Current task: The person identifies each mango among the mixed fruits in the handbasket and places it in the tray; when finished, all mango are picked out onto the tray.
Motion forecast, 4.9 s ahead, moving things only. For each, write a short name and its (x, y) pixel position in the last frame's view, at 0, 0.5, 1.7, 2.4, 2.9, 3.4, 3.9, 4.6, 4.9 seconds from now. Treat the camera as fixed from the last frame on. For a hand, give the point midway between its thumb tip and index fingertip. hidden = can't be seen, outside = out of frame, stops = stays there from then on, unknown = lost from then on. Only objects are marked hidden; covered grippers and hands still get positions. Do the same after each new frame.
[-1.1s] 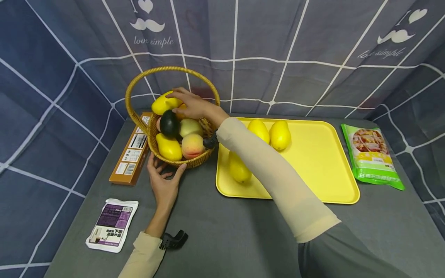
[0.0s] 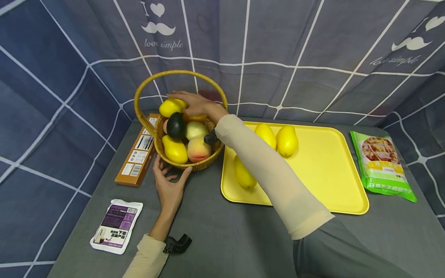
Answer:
yellow mango: (172, 107) (172, 107) (173, 105) (178, 100) (187, 114) (228, 141) (268, 164) (282, 174) (281, 175)
right hand: (172, 101) (170, 103) (166, 105) (168, 102) (178, 118) (221, 149) (262, 174) (275, 186) (274, 187)

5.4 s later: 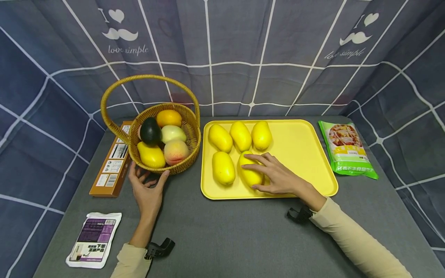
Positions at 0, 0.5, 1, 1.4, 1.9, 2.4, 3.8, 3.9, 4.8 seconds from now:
right hand: (246, 179) (245, 179) (243, 179) (215, 169) (169, 162) (142, 162) (142, 162) (142, 162) (145, 160)

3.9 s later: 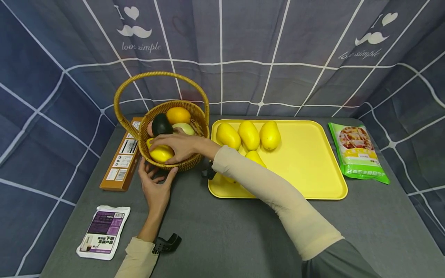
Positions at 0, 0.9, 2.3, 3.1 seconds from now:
yellow mango: (160, 151) (162, 149) (246, 149) (281, 164)
right hand: (152, 158) (155, 157) (242, 158) (279, 173)

